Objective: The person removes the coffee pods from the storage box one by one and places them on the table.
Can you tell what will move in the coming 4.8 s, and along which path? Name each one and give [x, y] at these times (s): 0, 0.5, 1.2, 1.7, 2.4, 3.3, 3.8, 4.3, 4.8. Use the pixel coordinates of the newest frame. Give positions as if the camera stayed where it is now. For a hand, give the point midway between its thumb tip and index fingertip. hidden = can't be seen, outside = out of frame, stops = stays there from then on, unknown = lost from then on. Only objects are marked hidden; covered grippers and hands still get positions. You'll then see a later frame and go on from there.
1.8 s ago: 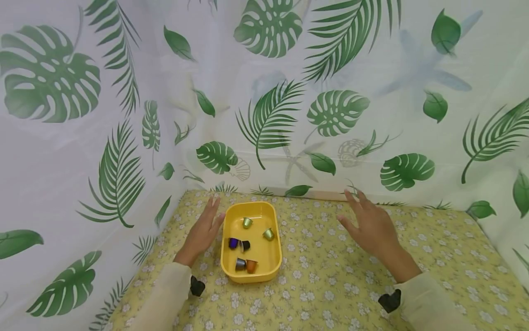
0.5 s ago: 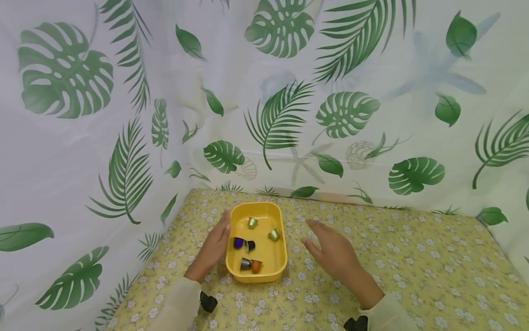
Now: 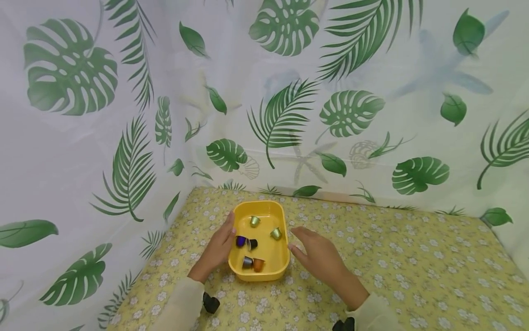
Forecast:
right hand: [295, 232] [280, 240] [271, 246] [267, 250] [263, 251] [263, 257] [265, 257] [263, 253] [263, 252]

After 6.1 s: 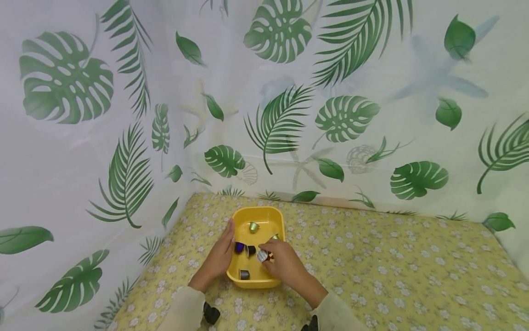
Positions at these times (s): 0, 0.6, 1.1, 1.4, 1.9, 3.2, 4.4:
orange coffee pod: [264, 256] [276, 251] [288, 242] [293, 238] [299, 234] [305, 230] [307, 234]
right hand: [269, 247] [280, 243] [290, 234] [294, 230] [301, 228] [306, 224] [307, 228]

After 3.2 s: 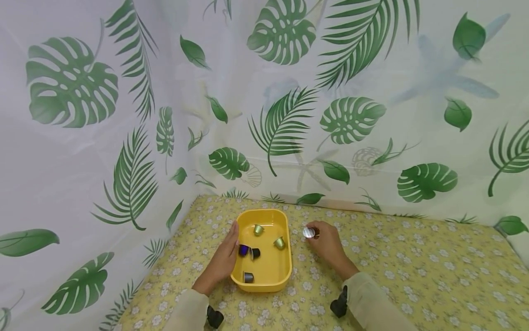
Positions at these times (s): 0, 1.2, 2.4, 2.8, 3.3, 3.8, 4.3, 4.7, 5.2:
right hand: [311, 226] [312, 231] [313, 231] [307, 231] [290, 234] [277, 238] [270, 242] [266, 241] [264, 242]

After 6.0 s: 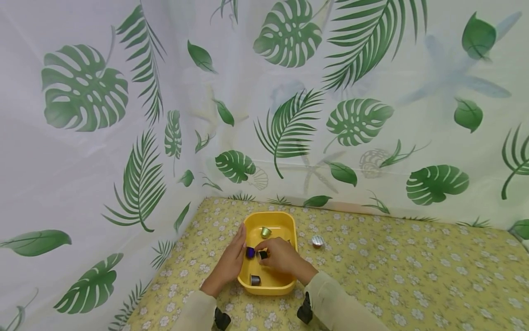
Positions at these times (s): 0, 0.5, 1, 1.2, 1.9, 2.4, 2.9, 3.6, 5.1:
black coffee pod: [263, 255] [265, 257] [265, 260] [265, 260] [263, 261] [262, 263] [262, 261] [265, 260] [295, 257]
right hand: [266, 249] [266, 253] [268, 257] [266, 257] [265, 256] [265, 258] [264, 255] [269, 253] [298, 248]

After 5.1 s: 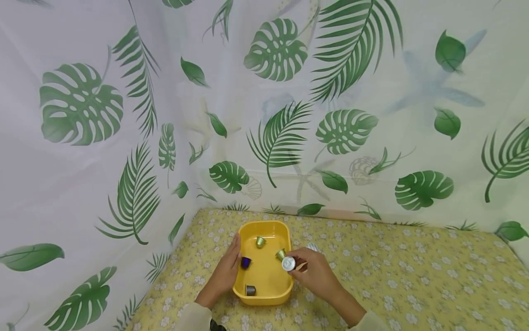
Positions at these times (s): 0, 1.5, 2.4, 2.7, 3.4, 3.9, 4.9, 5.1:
black coffee pod: [289, 264] [324, 253] [328, 251] stops
right hand: [292, 255] [325, 246] [328, 244] [328, 243] [328, 244] [328, 243] [331, 242] [335, 240]

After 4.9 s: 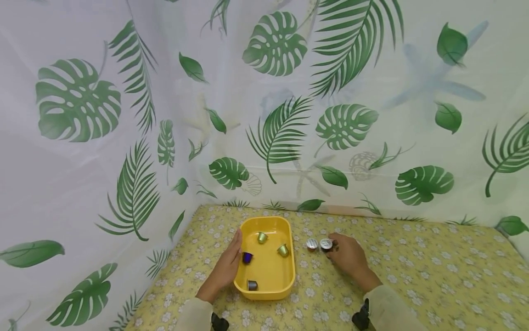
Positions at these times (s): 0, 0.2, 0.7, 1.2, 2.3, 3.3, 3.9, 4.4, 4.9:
right hand: [331, 238] [335, 236] [336, 239] [324, 233] [282, 254] [263, 271] [261, 274] stops

